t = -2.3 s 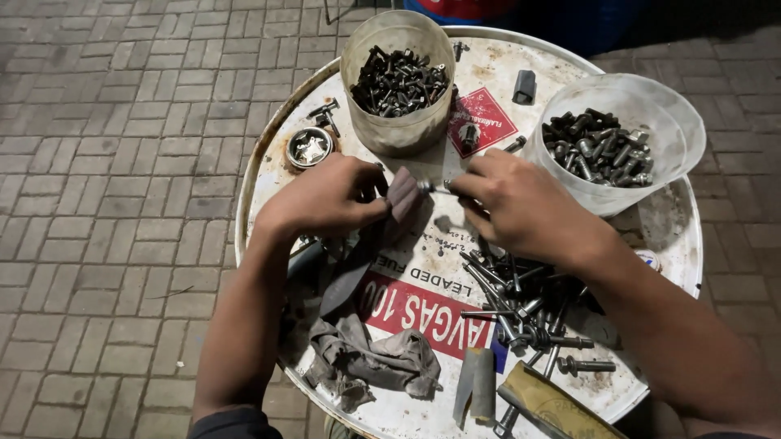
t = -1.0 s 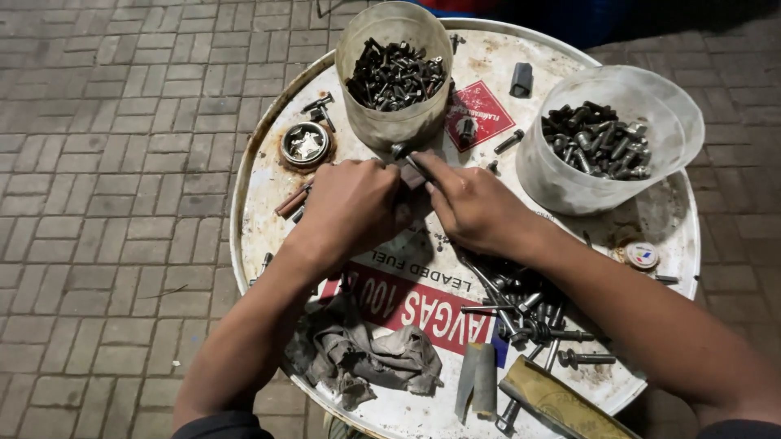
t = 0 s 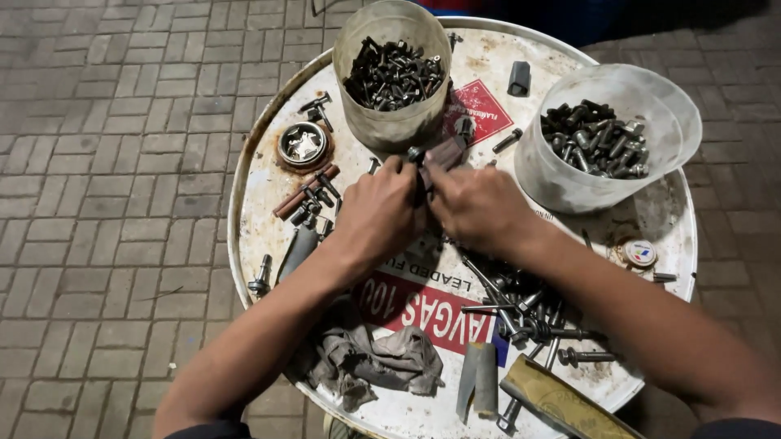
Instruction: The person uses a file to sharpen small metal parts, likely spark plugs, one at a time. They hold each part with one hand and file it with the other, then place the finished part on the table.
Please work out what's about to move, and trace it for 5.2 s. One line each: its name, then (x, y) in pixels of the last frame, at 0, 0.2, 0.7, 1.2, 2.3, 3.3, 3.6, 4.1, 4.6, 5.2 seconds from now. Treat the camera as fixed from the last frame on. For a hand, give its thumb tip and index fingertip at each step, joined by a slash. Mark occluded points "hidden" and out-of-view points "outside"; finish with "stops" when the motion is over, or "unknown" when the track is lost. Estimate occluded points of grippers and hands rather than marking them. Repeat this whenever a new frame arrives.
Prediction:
file wrapped in reddish sandpaper: (437, 160) (429, 168) (428, 170) (434, 164) (427, 173) (425, 167) (422, 168) (429, 164) (423, 169) (420, 172)
long steel bolt with washer: (417, 161) (428, 154) (458, 133) (413, 164) (447, 145) (409, 160) (410, 156) (408, 159) hidden hidden
left hand: (415, 207)/(405, 191) (412, 208)/(401, 191) (418, 203)/(408, 201) (420, 201)/(407, 209) (419, 207)/(407, 207) (414, 197)/(402, 204) (417, 202)/(403, 203) (417, 199)/(403, 198) (413, 201)/(399, 206) (414, 207)/(401, 207)
right hand: (430, 199)/(430, 182) (454, 184)/(454, 168) (442, 195)/(439, 182) (427, 207)/(422, 193) (431, 201)/(420, 190) (427, 200)/(414, 183) (449, 164)/(436, 154) (422, 194)/(415, 183) (420, 200)/(411, 190) (422, 203)/(413, 193)

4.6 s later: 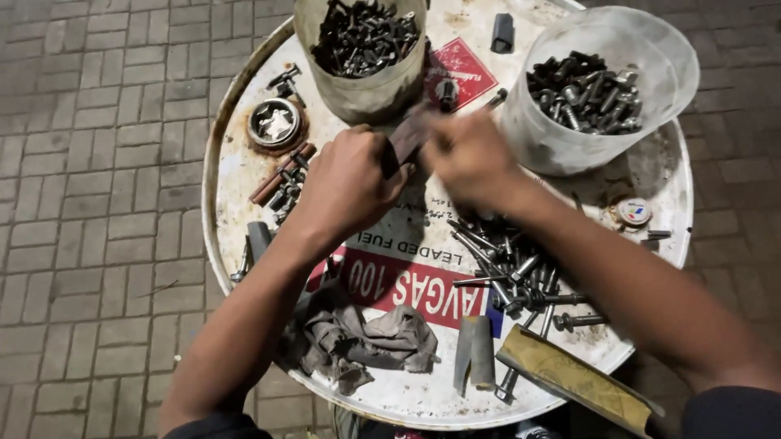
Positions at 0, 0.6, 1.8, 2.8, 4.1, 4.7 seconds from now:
long steel bolt with washer: hidden hidden hidden (379, 133) hidden (416, 107)
right hand: (404, 172)/(394, 162) (405, 176)/(396, 165) (414, 161)/(410, 162) (408, 187)/(394, 178) (434, 146)/(416, 125) (407, 178)/(391, 160)

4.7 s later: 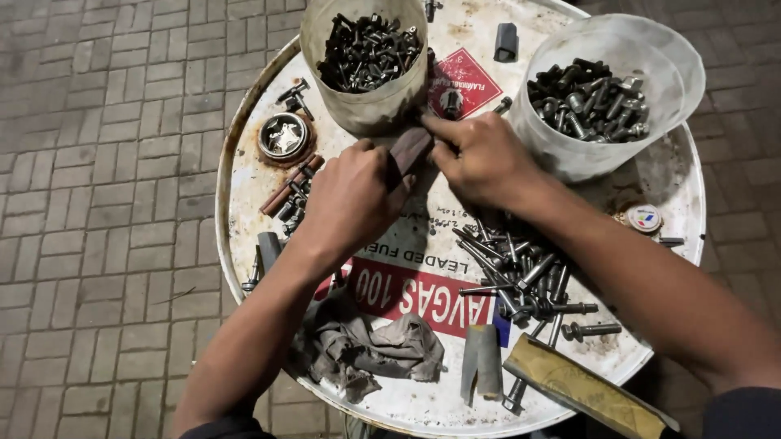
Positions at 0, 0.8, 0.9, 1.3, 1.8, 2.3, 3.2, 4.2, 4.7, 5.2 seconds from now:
file wrapped in reddish sandpaper: (408, 150) (404, 153) (406, 151) (398, 151) (404, 159) (407, 169) (392, 184) (398, 186) stops
long steel bolt with washer: (419, 117) (417, 133) (416, 135) (416, 143) (419, 153) (437, 156) (411, 177) (411, 172) (412, 178) (433, 171)
left hand: (404, 185)/(390, 181) (399, 191)/(390, 190) (397, 192)/(386, 190) (390, 184)/(377, 170) (387, 186)/(386, 160) (387, 191)/(391, 167) (386, 200)/(383, 188) (382, 206)/(383, 190) (383, 205)/(378, 192) (377, 196)/(374, 183)
right hand: (410, 186)/(394, 169) (416, 171)/(403, 152) (416, 175)/(403, 152) (427, 184)/(408, 143) (443, 165)/(431, 119) (439, 183)/(429, 152) (423, 200)/(400, 196) (419, 210)/(412, 183) (426, 216)/(406, 147) (449, 209)/(429, 144)

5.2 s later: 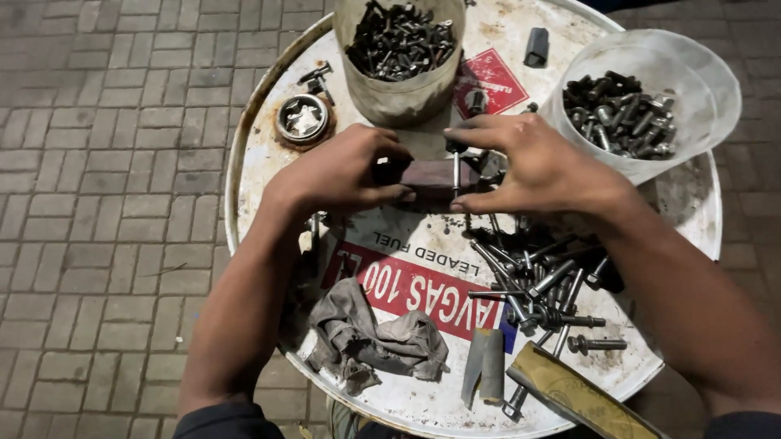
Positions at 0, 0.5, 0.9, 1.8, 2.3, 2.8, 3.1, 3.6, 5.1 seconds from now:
file wrapped in reddish sandpaper: (425, 178) (415, 178) (421, 174) (420, 148) (433, 151) (456, 171) (456, 183) (437, 177) (427, 139)
long steel bolt with washer: (456, 168) (425, 176) (442, 166) (441, 140) (449, 141) (445, 164) (442, 179) (455, 172) (468, 137)
left hand: (397, 188)/(395, 175) (398, 194)/(395, 180) (390, 198)/(413, 162) (416, 171)/(408, 151) (434, 180)/(447, 130) (429, 196)/(423, 159) (442, 199)/(433, 179) (417, 199)/(412, 183) (407, 175)/(397, 159)
right hand: (469, 208)/(456, 140) (432, 213)/(419, 150) (449, 208)/(432, 128) (437, 188)/(438, 96) (452, 192)/(452, 85) (454, 204)/(444, 129) (447, 216)/(438, 155) (458, 215)/(453, 145) (458, 152)/(473, 129)

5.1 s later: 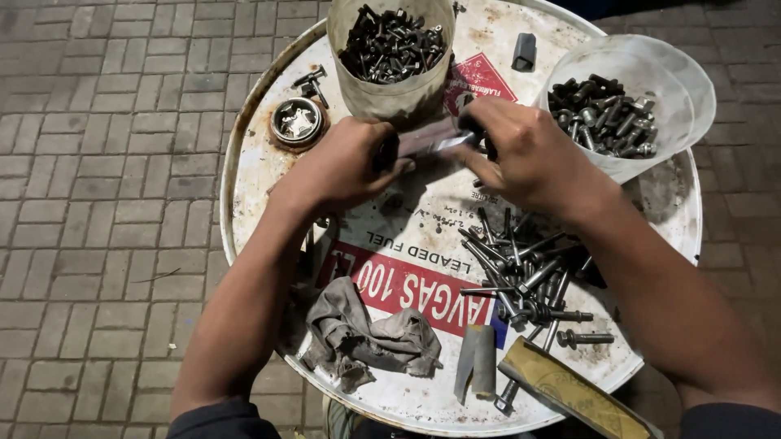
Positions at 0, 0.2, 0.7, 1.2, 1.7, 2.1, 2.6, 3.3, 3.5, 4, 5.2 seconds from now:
long steel bolt with washer: (456, 139) (451, 118) (433, 141) hidden hidden hidden (414, 148) (409, 151) (408, 152) hidden (445, 125)
left hand: (398, 176)/(389, 162) (404, 176)/(388, 165) (394, 176)/(391, 162) (403, 180)/(397, 168) (411, 190)/(399, 177) (414, 193)/(405, 188) (412, 195)/(402, 185) (416, 185)/(400, 184) (416, 185)/(397, 180) (412, 185)/(399, 180) (411, 185)/(376, 137)
right hand: (446, 153)/(461, 131) (449, 132)/(458, 116) (439, 166)/(431, 139) (434, 161)/(426, 137) (426, 175)/(418, 152) (446, 159)/(437, 138) (425, 174)/(417, 154) (444, 157)/(434, 141) (422, 174)/(414, 156) (432, 160)/(423, 146) (454, 164)/(443, 136)

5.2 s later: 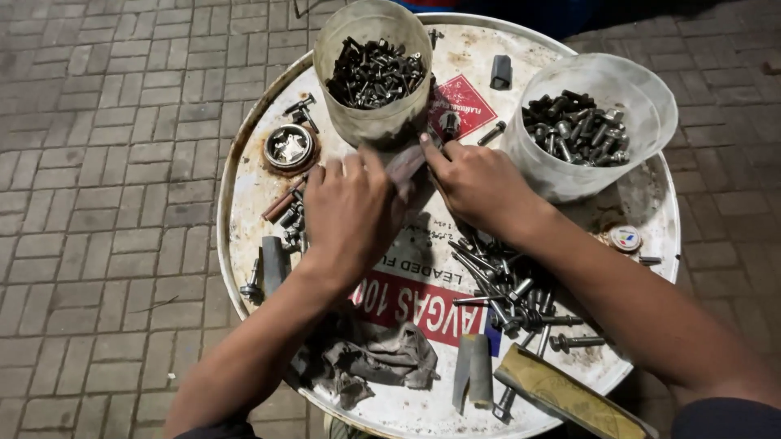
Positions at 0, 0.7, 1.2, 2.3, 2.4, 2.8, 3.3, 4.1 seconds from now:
file wrapped in reddish sandpaper: (403, 166) (392, 173) (392, 173) (411, 158) (415, 155) (418, 151) (417, 155) (406, 158)
long steel bolt with washer: (430, 141) hidden hidden (427, 146) (432, 143) (408, 157) (415, 155) (427, 151)
left hand: (399, 199)/(363, 155) (636, 359)/(661, 344) (595, 348)/(626, 332) (406, 193)/(387, 177) (405, 187)/(394, 167) (396, 182)/(393, 165) (398, 187)/(395, 178) (394, 183)/(385, 167)
right hand: (440, 177)/(428, 151) (459, 165)/(424, 136) (449, 159)/(423, 134) (431, 169)/(424, 155) (430, 170)/(423, 156) (416, 186)/(410, 174) (439, 181)/(432, 173) (429, 174)/(429, 151)

